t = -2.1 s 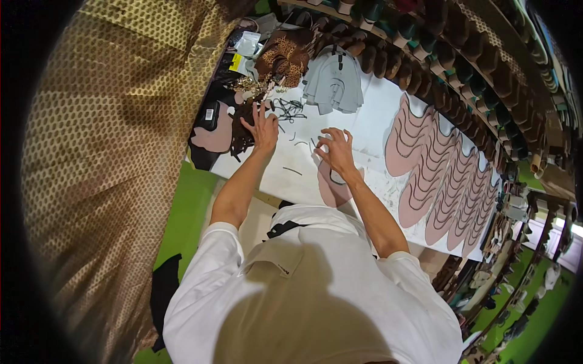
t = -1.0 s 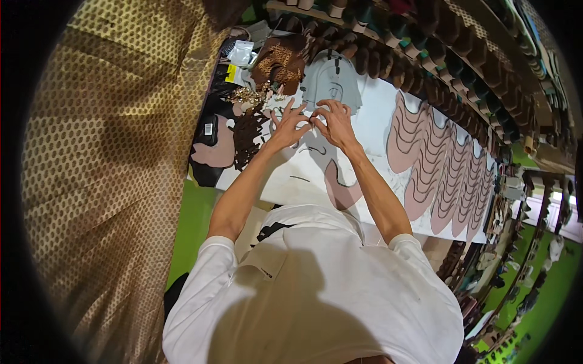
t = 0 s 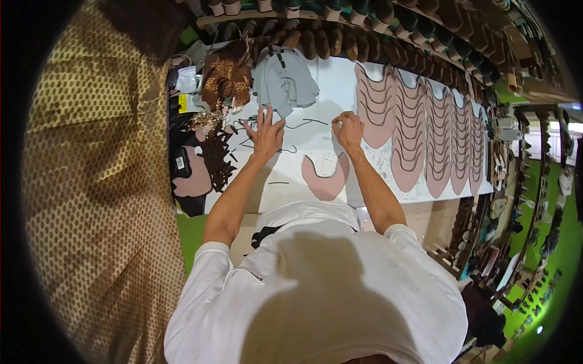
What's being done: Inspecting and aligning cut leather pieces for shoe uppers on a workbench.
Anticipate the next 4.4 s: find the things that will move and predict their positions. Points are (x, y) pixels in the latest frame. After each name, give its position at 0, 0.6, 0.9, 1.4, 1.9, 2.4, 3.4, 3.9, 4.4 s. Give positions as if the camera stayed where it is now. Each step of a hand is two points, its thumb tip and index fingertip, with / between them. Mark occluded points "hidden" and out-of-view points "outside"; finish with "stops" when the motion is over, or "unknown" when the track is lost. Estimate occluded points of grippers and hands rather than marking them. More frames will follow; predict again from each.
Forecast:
thin black trim strip: (296, 126) (296, 126) (317, 152) (334, 161) (329, 162) (331, 162) (321, 158) (324, 175) (323, 174)
left hand: (280, 133)/(283, 124) (296, 140)/(293, 139) (315, 155)/(313, 153) (329, 171)/(328, 170) (317, 181)/(319, 170) (323, 178)/(323, 172) (316, 166)/(317, 157) (325, 189)/(325, 183) (325, 188)/(325, 181)
right hand: (334, 125)/(335, 123) (317, 144)/(316, 129) (319, 156)/(322, 154) (341, 160)/(341, 155) (347, 156)/(344, 151) (347, 156)/(344, 152) (331, 161)/(330, 159) (333, 175)/(334, 173) (333, 174)/(330, 171)

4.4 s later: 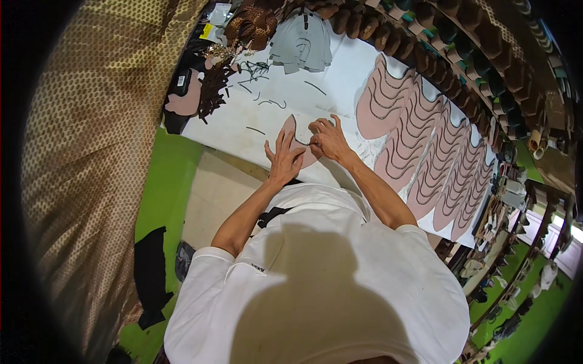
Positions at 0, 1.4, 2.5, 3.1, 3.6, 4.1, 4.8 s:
thin black trim strip: (307, 145) (329, 142) (308, 145) (312, 144) (314, 143) stops
left hand: (302, 158)/(304, 152) (302, 161)/(305, 152) (303, 160)/(306, 151) (302, 159)/(309, 145) (303, 158)/(309, 144) (302, 158)/(311, 145) (303, 158)/(315, 142)
right hand: (315, 147)/(314, 144) (333, 148)/(335, 143) (314, 148)/(313, 147) (318, 148)/(318, 143) (321, 145)/(324, 143) (320, 142)/(322, 140) (320, 143)/(321, 139)

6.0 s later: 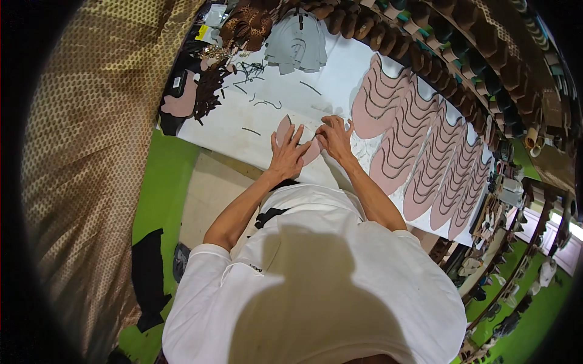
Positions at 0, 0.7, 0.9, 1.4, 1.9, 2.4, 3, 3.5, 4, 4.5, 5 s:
left hand: (298, 159)/(310, 143) (300, 160)/(313, 140) (300, 159)/(314, 139) (301, 159)/(315, 137) (302, 158)/(316, 135) (306, 154)/(317, 134) (309, 153)/(317, 133) (309, 153)/(316, 134) (291, 160)/(289, 138) (289, 159)/(292, 140) (288, 154)/(282, 130)
right hand: (320, 137)/(320, 133) (321, 135)/(323, 132) (321, 135)/(323, 132) (322, 135)/(325, 132) (322, 133)/(325, 132) (323, 133)/(326, 133) (324, 130)/(332, 128) (325, 141)/(324, 127) (317, 150)/(314, 136) (312, 157)/(303, 143) (315, 151)/(317, 134)

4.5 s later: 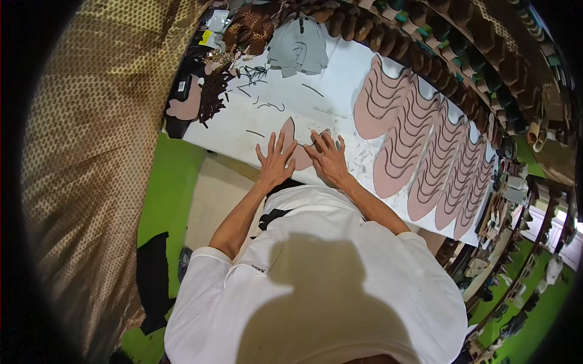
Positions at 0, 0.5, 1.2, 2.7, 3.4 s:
pink U-shaped leather upper piece: (301, 157) (302, 157) (303, 158) (363, 136) (363, 136)
thin black trim strip: (314, 143) (313, 144) (322, 141) (378, 124) (378, 124)
left hand: (293, 161)/(296, 142) (292, 156)/(285, 132) (287, 135)/(283, 134) (338, 119)/(337, 108) (270, 112)/(268, 101)
right hand: (315, 158)/(306, 145) (319, 152)/(320, 136) (329, 147)/(331, 148) (375, 126)/(380, 121) (314, 91)/(316, 87)

